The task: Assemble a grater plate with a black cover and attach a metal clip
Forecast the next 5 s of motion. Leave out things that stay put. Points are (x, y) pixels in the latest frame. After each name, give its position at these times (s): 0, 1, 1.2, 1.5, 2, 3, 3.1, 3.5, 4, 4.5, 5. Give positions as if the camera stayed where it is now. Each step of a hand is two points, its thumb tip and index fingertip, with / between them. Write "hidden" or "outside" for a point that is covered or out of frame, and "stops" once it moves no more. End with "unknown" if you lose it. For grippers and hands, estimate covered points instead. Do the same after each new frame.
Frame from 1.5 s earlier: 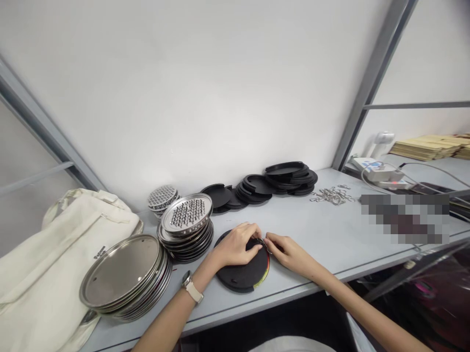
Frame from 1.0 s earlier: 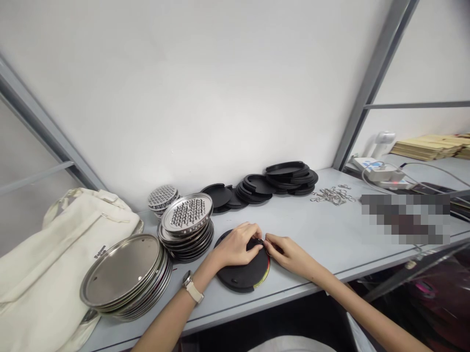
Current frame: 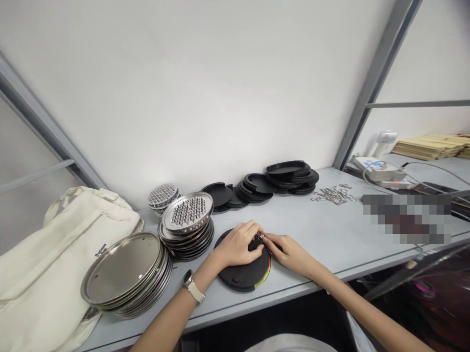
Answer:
left hand: (261, 246)/(264, 238) (261, 245)/(262, 242) (261, 246)/(262, 242) (263, 247)/(263, 237) (261, 246)/(258, 242) (258, 245)/(253, 243) (258, 248)/(254, 246) (259, 249)/(254, 246) (261, 244)/(263, 236) (258, 240)/(262, 238) (257, 239)/(254, 236)
right hand: (265, 239)/(263, 250) (266, 243)/(268, 253) (267, 244)/(270, 254) stops

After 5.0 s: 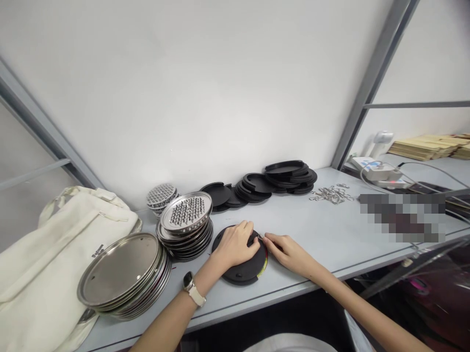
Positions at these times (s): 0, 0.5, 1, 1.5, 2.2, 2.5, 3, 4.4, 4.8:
left hand: (255, 238)/(253, 236) (260, 246)/(258, 243) (260, 246)/(266, 235) (260, 246)/(265, 236) (260, 246)/(263, 237) (259, 246)/(263, 239) (258, 244)/(264, 235) (253, 234)/(259, 237) (256, 237)/(260, 237)

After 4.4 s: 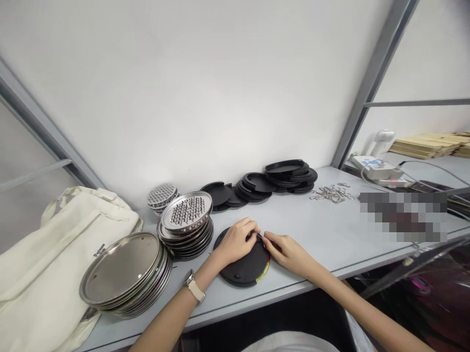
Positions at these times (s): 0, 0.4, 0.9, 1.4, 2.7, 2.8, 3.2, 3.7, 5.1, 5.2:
left hand: (254, 233)/(259, 236) (256, 236)/(261, 236) (258, 243)/(262, 239) (259, 243)/(262, 238) stops

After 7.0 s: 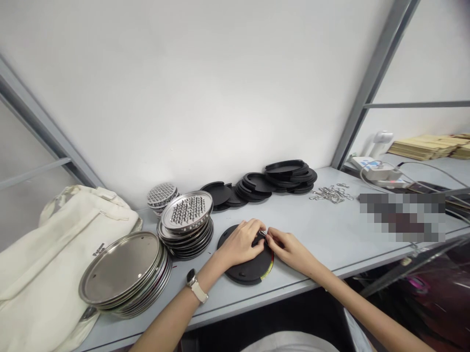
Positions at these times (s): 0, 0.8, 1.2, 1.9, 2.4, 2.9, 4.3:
left hand: (262, 242)/(267, 234) (263, 242)/(266, 236) (262, 235)/(265, 234) (259, 230)/(267, 231) (262, 239)/(254, 235) (261, 243)/(257, 242) (262, 244)/(255, 241)

